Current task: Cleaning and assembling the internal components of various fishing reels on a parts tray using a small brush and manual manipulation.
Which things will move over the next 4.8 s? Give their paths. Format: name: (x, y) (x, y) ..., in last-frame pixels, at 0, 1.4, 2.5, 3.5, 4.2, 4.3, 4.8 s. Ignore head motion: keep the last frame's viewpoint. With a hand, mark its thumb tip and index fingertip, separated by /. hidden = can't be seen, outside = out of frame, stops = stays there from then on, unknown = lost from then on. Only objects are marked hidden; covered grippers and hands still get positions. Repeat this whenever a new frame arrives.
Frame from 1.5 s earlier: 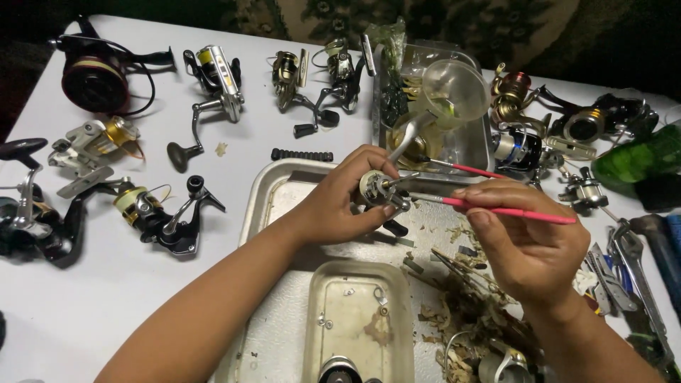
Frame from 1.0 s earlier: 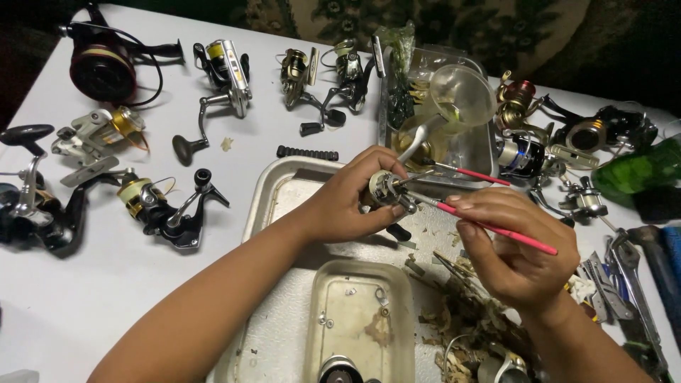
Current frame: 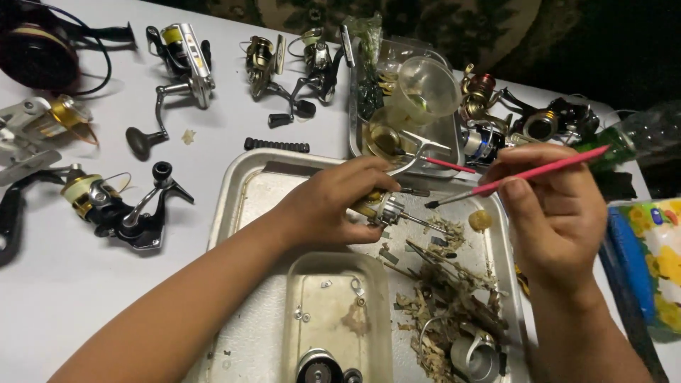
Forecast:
gold and silver reel body: (377, 205) (379, 208) (380, 205) (377, 213) (374, 206) (373, 203) (361, 187)
small red-handled brush: (518, 178) (472, 231) (471, 242) (467, 200) (479, 198) (486, 195) (620, 195)
left hand: (381, 234)/(396, 190) (377, 237)/(397, 194) (379, 233)/(398, 191) (361, 221)/(386, 198) (380, 226)/(384, 188) (380, 223)/(384, 185) (371, 214)/(371, 162)
right hand: (511, 180)/(508, 158) (457, 231)/(456, 219) (455, 231)/(449, 225) (461, 200)/(458, 191) (473, 201)/(472, 190) (484, 196)/(485, 186) (603, 194)/(613, 175)

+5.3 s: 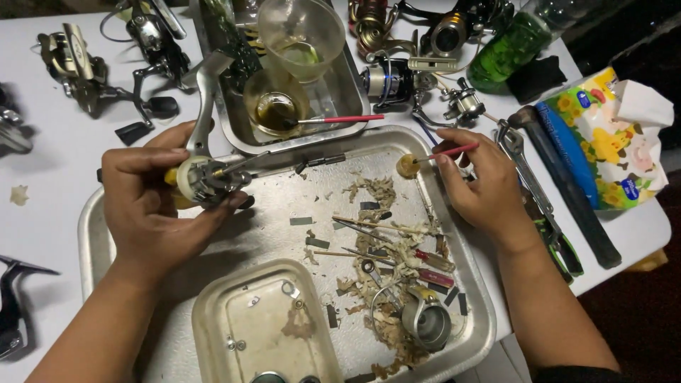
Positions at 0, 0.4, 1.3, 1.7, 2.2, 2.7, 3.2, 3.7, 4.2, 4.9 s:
gold and silver reel body: (200, 179) (207, 181) (218, 177) (222, 181) (225, 183) (225, 185) (233, 195) (251, 206) stops
small red-handled brush: (444, 154) (436, 157) (468, 163) (359, 205) (342, 213) (348, 203) (365, 149) (382, 167) (367, 186) (370, 177)
left hand: (238, 202)/(173, 155) (244, 207)/(183, 158) (255, 207)/(207, 159) (254, 212)/(217, 165) (259, 214)/(212, 168) (260, 217)/(215, 169) (265, 227)/(225, 175) (275, 241)/(248, 188) stops
right hand: (443, 158)/(439, 135) (431, 162)/(428, 142) (456, 171)/(471, 164) (340, 204)/(345, 202) (320, 209)/(323, 209) (328, 202)/(332, 200) (360, 162)/(364, 145) (376, 182)/(391, 138) (355, 195)/(364, 177) (354, 188)/(366, 171)

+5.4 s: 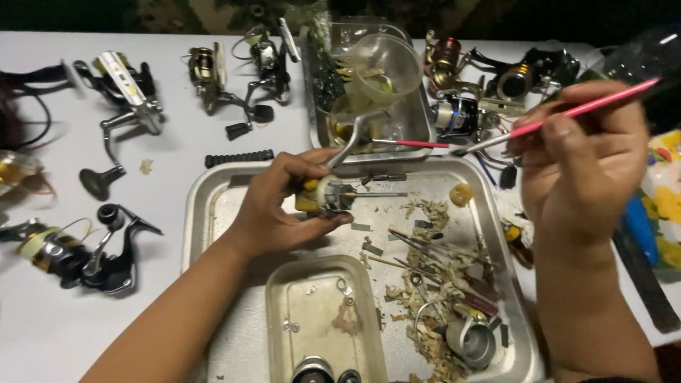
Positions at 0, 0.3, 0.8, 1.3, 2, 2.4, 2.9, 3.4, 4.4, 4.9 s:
gold and silver reel body: (327, 195) (308, 178) (286, 165) (284, 166) (286, 165) stops
small red-handled brush: (559, 116) (537, 215) (491, 224) (485, 227) (484, 228) (482, 225) hidden hidden hidden (457, 247)
left hand: (345, 226)/(323, 175) (328, 204)/(298, 158) (308, 189)/(269, 148) (309, 189)/(267, 147) (310, 189)/(268, 146) (313, 186)/(274, 146) (312, 185)/(276, 145) (310, 181)/(272, 142) (315, 181)/(276, 144) (316, 184)/(278, 144)
right hand: (549, 116)/(568, 98) (525, 219)/(520, 211) (484, 244)/(480, 233) (475, 250)/(472, 237) (479, 253)/(474, 241) (489, 244)/(473, 235) (390, 225)/(386, 213) (355, 224)/(353, 215) (356, 224)/(360, 220) (357, 232)/(359, 226)

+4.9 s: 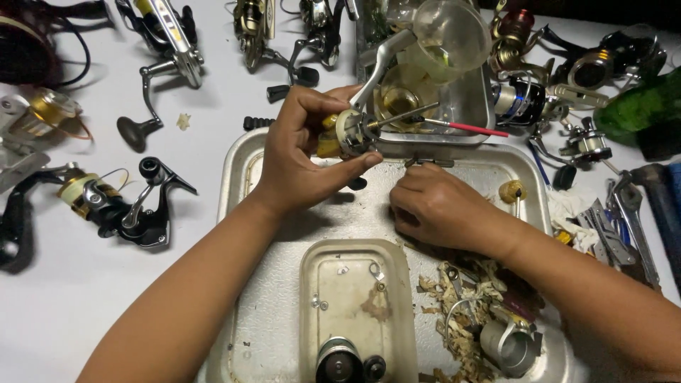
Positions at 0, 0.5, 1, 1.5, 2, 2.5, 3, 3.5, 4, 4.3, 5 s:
gold and silver reel body: (349, 133) (349, 136) (353, 137) (354, 137) (355, 137) (354, 140) (359, 146) (361, 148) (362, 150) (364, 153) (355, 141)
tiny metal washer: hidden hidden (479, 110) (453, 107) (441, 109) (420, 130) (388, 143) (392, 146) (388, 148) hidden hidden
left hand: (376, 162)/(342, 113) (376, 167)/(346, 118) (379, 169)/(349, 119) (377, 168)/(348, 120) (379, 170)/(350, 121) (378, 172)/(350, 121) (381, 181)/(355, 126) (383, 186)/(360, 126) (383, 185)/(359, 128) (383, 189)/(360, 130) (381, 171)/(352, 120)
right hand: (397, 218)/(402, 212) (466, 170)/(454, 168) (491, 118)/(481, 98) (468, 116)/(463, 86) (454, 109)/(443, 90) (423, 144)/(419, 114) (389, 155)/(393, 138) (399, 154)/(394, 136) (394, 155)/(396, 140) (394, 161)/(395, 143) (512, 141)/(518, 131)

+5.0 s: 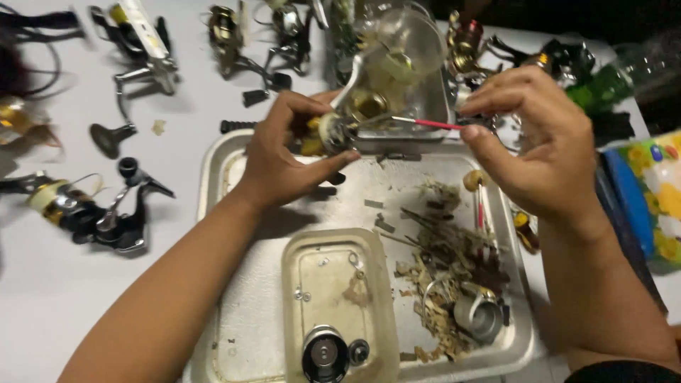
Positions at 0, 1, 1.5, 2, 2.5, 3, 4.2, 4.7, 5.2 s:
gold and silver reel body: (329, 133) (316, 127) (316, 125) (319, 129) (322, 129) (333, 138) (336, 142) stops
silver reel rotor with bail wire: (479, 313) (479, 313) (479, 313) (483, 314) (536, 326) (549, 163) (411, 128) (412, 128) (415, 133)
left hand: (354, 159)/(325, 114) (336, 151)/(303, 108) (336, 152)/(299, 108) (341, 152)/(305, 109) (343, 154)/(311, 112) (355, 169)/(327, 123) (356, 174)/(333, 125) (358, 173)/(337, 126) (358, 174)/(339, 127)
right hand: (465, 125)/(469, 117) (462, 273)/(457, 262) (475, 262)/(466, 254) (484, 364)/(480, 275) (539, 367)/(518, 277) (533, 216)/(575, 105) (426, 171)/(396, 88) (426, 172)/(397, 89) (433, 178)/(404, 88)

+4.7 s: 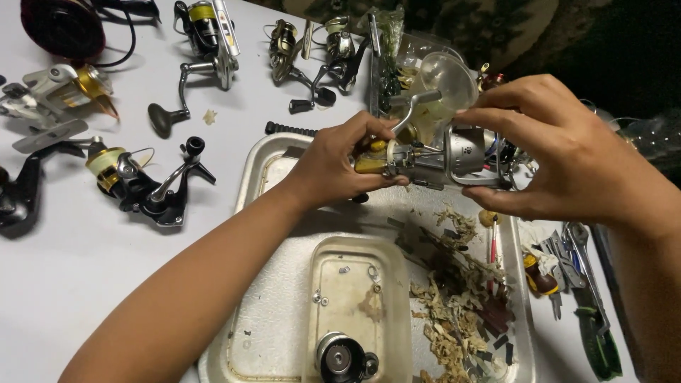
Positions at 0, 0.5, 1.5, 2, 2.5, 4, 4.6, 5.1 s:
gold and silver reel body: (387, 157) (388, 159) (399, 166) (393, 160) (378, 151) (397, 161) (399, 174) (407, 181)
silver reel rotor with bail wire: (467, 152) (468, 157) (484, 166) (438, 158) (408, 149) (405, 150) (410, 178) (413, 192)
left hand: (402, 187)/(392, 141) (400, 188)/(392, 142) (402, 182)/(404, 152) (395, 179)/(398, 144) (409, 205)/(405, 110) (372, 150)/(416, 132) (424, 223)/(421, 149) (429, 226)/(427, 169)
right hand: (468, 195)/(458, 117) (473, 201)/(462, 118) (503, 208)/(485, 124) (439, 198)/(435, 128) (420, 189)/(390, 111) (451, 191)/(453, 162) (422, 202)/(465, 130) (411, 220)/(442, 163)

